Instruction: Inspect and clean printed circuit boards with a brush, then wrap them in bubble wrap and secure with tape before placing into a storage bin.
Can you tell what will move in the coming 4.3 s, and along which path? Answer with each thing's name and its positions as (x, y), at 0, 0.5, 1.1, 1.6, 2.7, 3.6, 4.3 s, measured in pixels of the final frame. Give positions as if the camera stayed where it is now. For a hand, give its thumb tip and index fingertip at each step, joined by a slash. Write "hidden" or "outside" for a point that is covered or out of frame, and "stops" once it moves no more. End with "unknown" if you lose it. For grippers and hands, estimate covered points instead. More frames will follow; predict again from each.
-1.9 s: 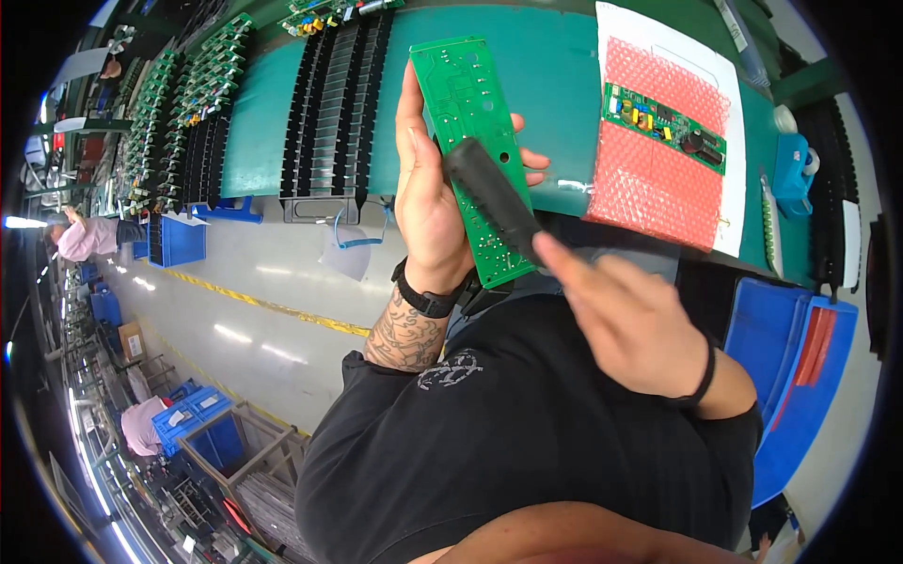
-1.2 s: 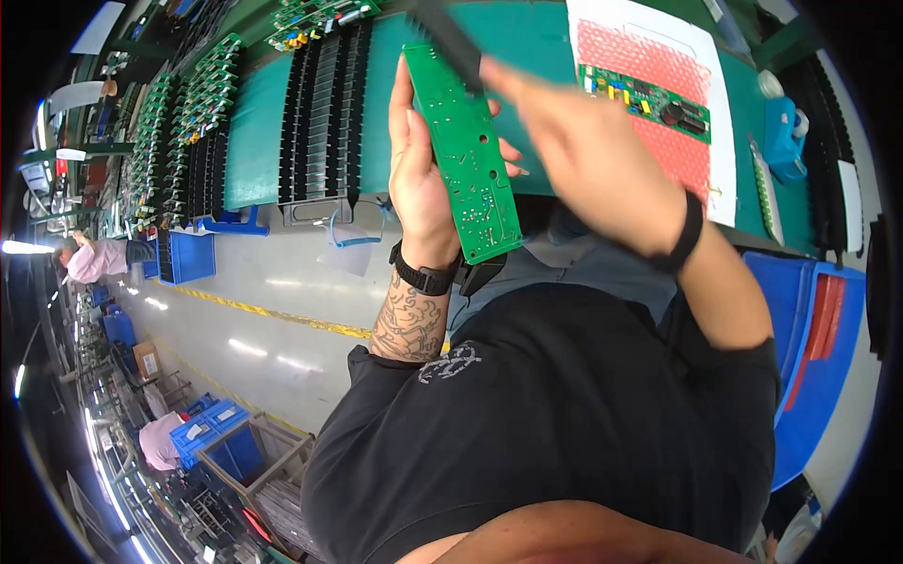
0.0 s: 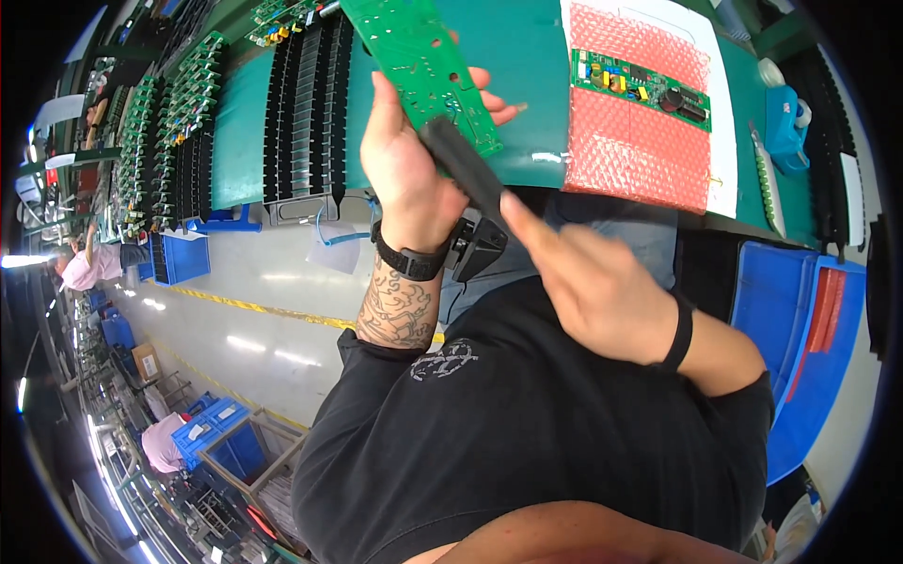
long green circuit board: (420, 59) (421, 64) (500, 184) (406, 102) (424, 133) (426, 144) (433, 135)
black hand brush: (494, 204) (483, 154) (605, 67) (578, 119) (642, 181) (641, 165) (503, 213)
left hand: (369, 79)/(452, 44) (391, 85)/(463, 68) (448, 138)/(508, 183) (320, 147)/(346, 57) (318, 135)/(435, 60) (320, 141)/(421, 58) (339, 125)/(399, 55)
right hand: (538, 244)/(500, 184) (545, 194)/(501, 139) (588, 87)/(573, 66) (548, 110)/(545, 86) (646, 235)/(634, 155) (650, 223)/(635, 140) (561, 260)/(523, 187)

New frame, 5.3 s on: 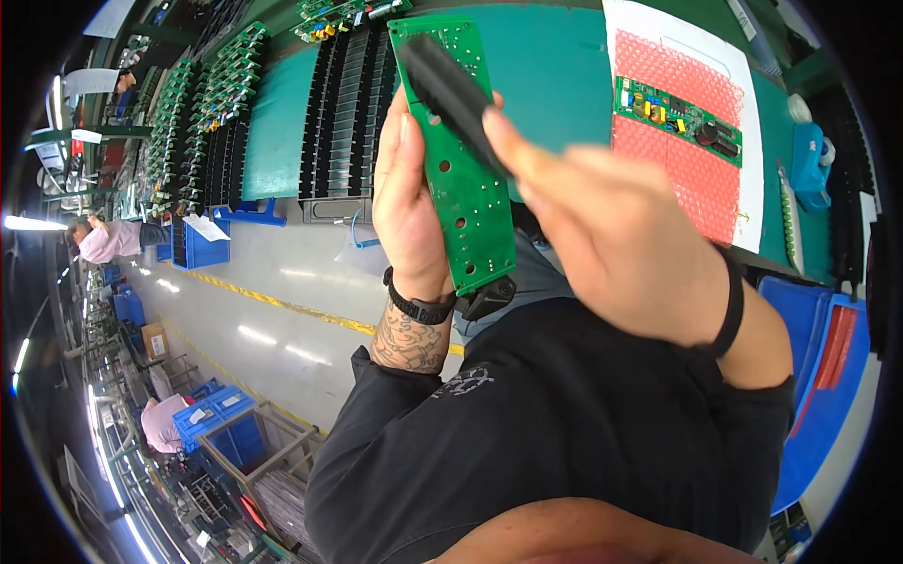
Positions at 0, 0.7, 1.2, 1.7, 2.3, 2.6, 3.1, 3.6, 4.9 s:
long green circuit board: (459, 152) (444, 168) (439, 203) (484, 213) (498, 211) (508, 208) (508, 208) (514, 204) (527, 214)
black hand brush: (483, 134) (558, 33) (538, 56) hidden hidden hidden hidden hidden hidden
left hand: (375, 122)/(429, 70) (378, 125)/(453, 89) (339, 167)/(445, 97) (362, 170)/(493, 108) (367, 168)/(494, 121) (377, 164)/(516, 127) (385, 159)/(526, 127) (390, 158)/(521, 119) (408, 157)/(541, 132)
right hand: (543, 204)/(490, 128) (551, 51)/(527, 2) (558, 103)/(530, 77) (545, 199)/(491, 28) (490, 175)/(500, 2) (485, 155)/(525, 1) (511, 159)/(522, 3) (500, 159)/(527, 9) (512, 176)/(510, 19)

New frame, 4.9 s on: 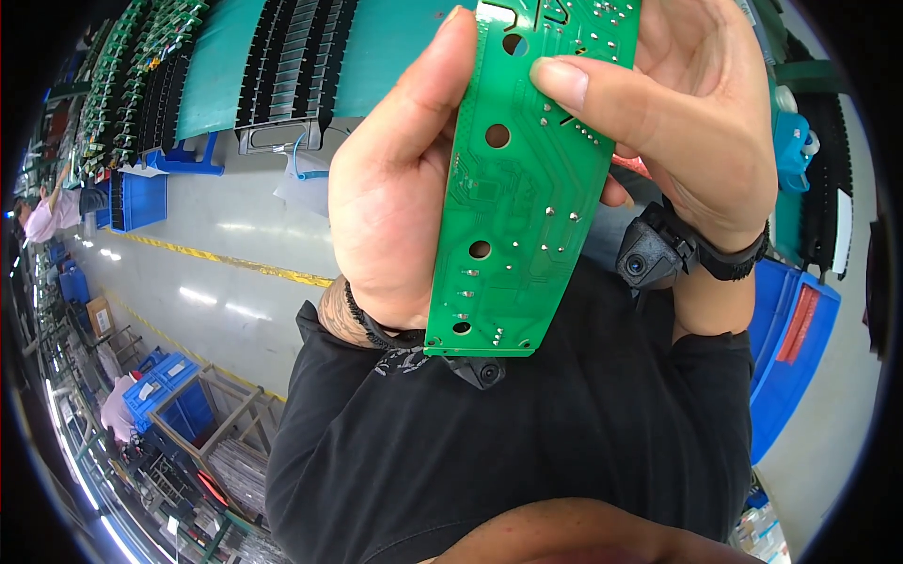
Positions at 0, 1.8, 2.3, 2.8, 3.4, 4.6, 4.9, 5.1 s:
long green circuit board: (543, 106) (478, 69) (492, 85) (500, 61) (553, 71) (588, 94) (609, 98) (658, 118)
left hand: (388, 28)/(576, 13) outside outside outside (336, 29)/outside (373, 41)/(618, 21) (379, 37)/outside (424, 23)/(678, 39)
right hand: (536, 52)/outside (551, 116)/outside (525, 129)/outside (557, 134)/outside (600, 231)/(608, 5) (622, 258)/(652, 31) (722, 194)/outside unknown

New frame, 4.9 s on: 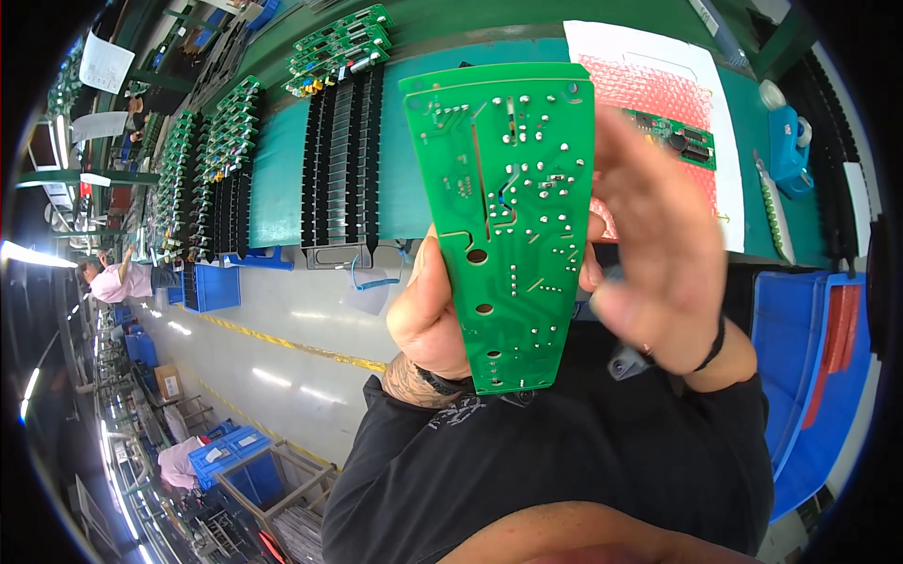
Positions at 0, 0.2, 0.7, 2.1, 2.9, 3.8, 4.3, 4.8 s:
long green circuit board: (508, 243) (533, 252) (557, 267) (564, 270) (573, 281) (579, 283) stops
left hand: (364, 248)/(503, 147) (377, 249)/(553, 167) (400, 249)/(578, 183) (413, 215)/(586, 178) (418, 215)/(592, 203) (424, 217)/(595, 201) (438, 207)/(615, 209) (438, 207)/(608, 196)
right hand: (591, 291)/(576, 93) (681, 184)/(638, 38) (670, 151)/(625, 38) (767, 129)/(704, 77) (760, 137)/(715, 100) (665, 152)/(616, 103) (649, 157)/(601, 120) (646, 163)/(594, 119)

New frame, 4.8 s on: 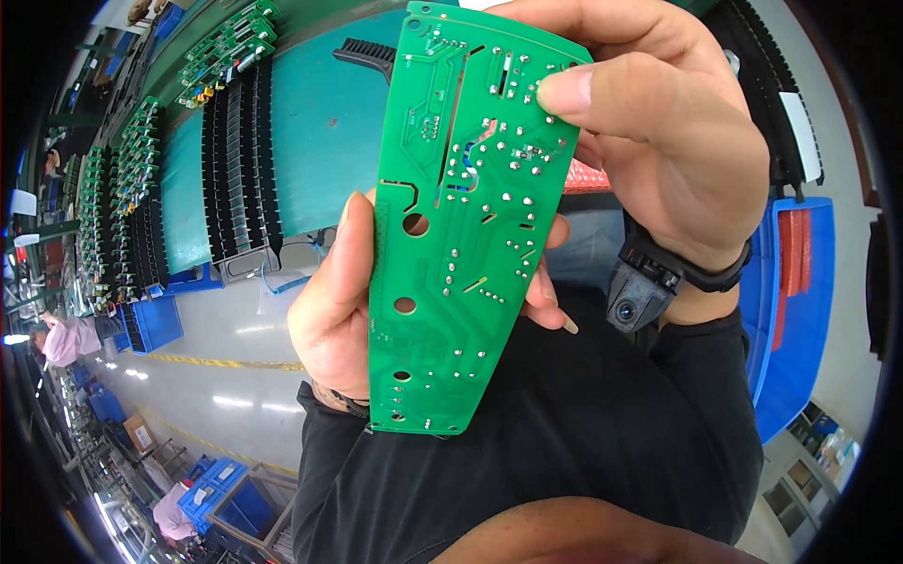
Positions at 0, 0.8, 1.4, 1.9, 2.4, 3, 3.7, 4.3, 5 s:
long green circuit board: (468, 237) (481, 245) (484, 253) (485, 255) (485, 255) (487, 253) (469, 260) (475, 267) (493, 267)
left hand: (296, 188)/(491, 135) (292, 204)/(485, 133) (300, 215)/(508, 151) (294, 221)/(501, 148) unknown
right hand: (527, 82)/(463, 51) (539, 80)/(473, 44) (533, 78)/(477, 46) (558, 87)/(485, 45) (544, 90)/(480, 50) (555, 96)/(484, 49) unknown

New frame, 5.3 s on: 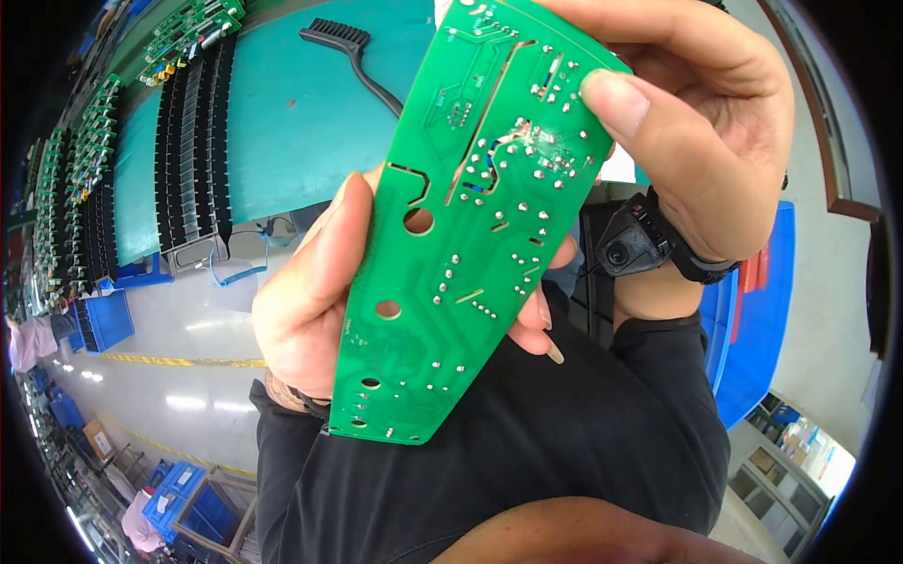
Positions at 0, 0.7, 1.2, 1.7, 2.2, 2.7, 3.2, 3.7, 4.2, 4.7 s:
long green circuit board: (466, 243) (464, 233) (462, 236) (475, 243) (485, 244) (477, 234) (473, 232) (474, 230) (467, 223) (505, 250)
left hand: (267, 166)/(509, 147) (303, 145)/(514, 126) (268, 166)/(502, 134) (247, 201)/(492, 128) (254, 208)/(508, 146) (277, 202)/(494, 149) (339, 220)/(489, 149) (341, 211)/(500, 160) (331, 167)/(504, 144) (348, 174)/(541, 172)

